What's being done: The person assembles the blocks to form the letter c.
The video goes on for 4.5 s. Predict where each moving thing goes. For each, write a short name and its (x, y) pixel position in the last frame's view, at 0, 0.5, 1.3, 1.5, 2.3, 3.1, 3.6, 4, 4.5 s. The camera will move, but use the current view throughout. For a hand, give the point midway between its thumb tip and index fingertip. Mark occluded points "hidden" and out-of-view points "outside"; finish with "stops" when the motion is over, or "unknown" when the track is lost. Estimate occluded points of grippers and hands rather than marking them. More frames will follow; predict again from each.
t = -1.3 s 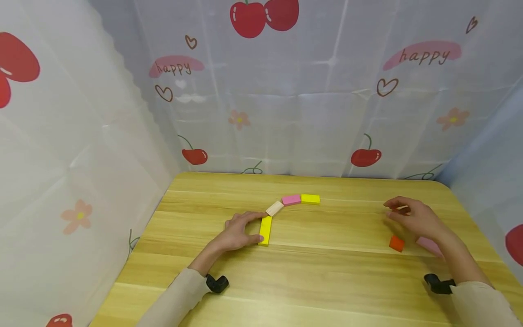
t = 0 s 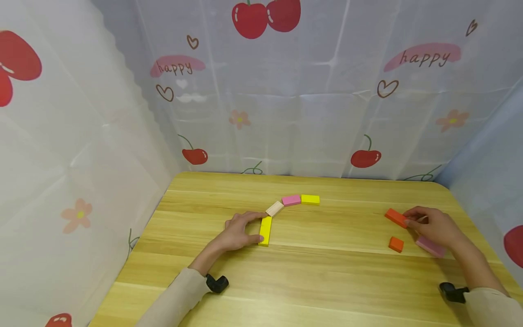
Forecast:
red-orange rectangular block: (396, 217) (389, 219) (380, 223) (377, 224) (368, 230) (357, 238) (348, 242) (340, 246) (331, 250)
right hand: (406, 220) (397, 222) (388, 226) (385, 227) (373, 232) (361, 239) (352, 243) (343, 247) (334, 251)

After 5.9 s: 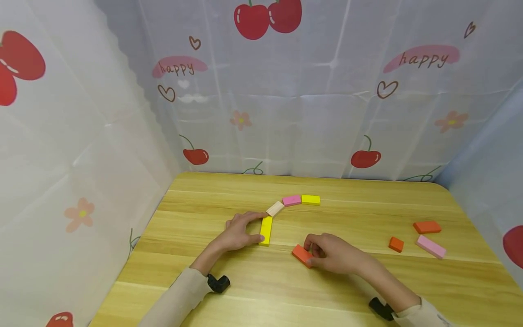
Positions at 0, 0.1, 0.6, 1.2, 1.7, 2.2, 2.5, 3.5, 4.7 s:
red-orange rectangular block: (302, 255) (300, 255) (290, 257) (279, 258) (274, 258) stops
right hand: (308, 257) (305, 258) (295, 259) (285, 259) (279, 260) (276, 259) (276, 258) (290, 254) (423, 244)

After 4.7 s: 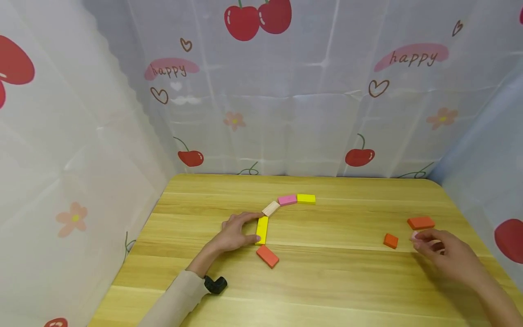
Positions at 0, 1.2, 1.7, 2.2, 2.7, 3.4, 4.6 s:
light pink rectangular block: (419, 239) (421, 245) (417, 254) (413, 261) (405, 266) (386, 267) (350, 269)
right hand: (416, 240) (428, 244) (424, 252) (419, 259) (412, 262) (394, 267) (356, 269)

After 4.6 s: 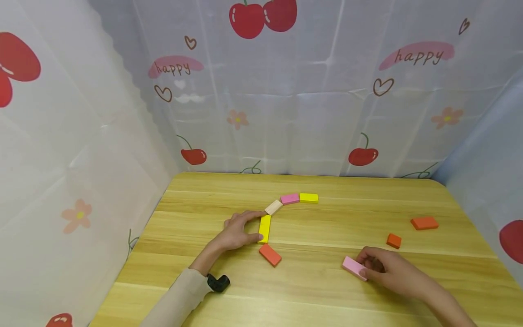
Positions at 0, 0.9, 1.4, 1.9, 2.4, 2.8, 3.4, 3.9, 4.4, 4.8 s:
light pink rectangular block: (355, 268) (332, 269) (319, 272) (306, 272) (296, 271) (291, 270) stops
right hand: (359, 269) (338, 270) (324, 272) (311, 273) (302, 271) (297, 270) (294, 270) (295, 269) (295, 273) (297, 273)

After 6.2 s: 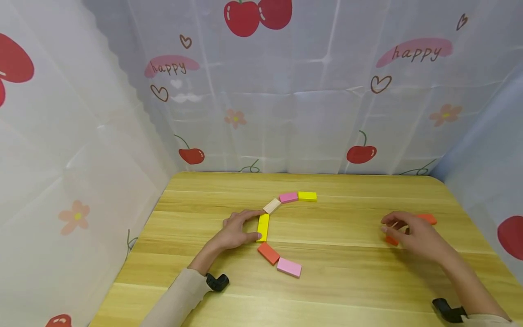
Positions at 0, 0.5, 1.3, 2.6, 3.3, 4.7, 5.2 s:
orange rectangular block: (427, 219) (422, 219) (421, 220) (404, 222) (388, 221) (369, 228) (363, 234)
right hand: (383, 226) (425, 217) (429, 217) (410, 221) (392, 220) (373, 227) (367, 233)

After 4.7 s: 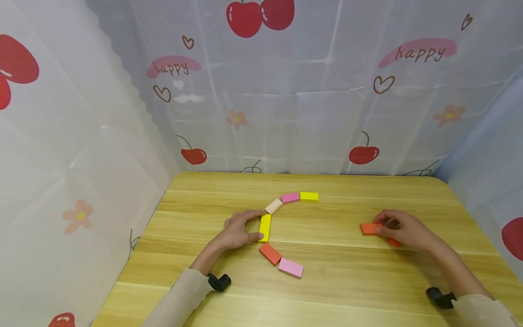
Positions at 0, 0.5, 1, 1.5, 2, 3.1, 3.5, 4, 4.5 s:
orange rectangular block: (372, 229) (366, 235) (360, 241) (354, 248) (346, 255) (327, 267) (322, 271) (318, 272) (316, 272)
right hand: (376, 228) (369, 234) (365, 240) (359, 247) (351, 253) (331, 266) (326, 270) (322, 271) (321, 271)

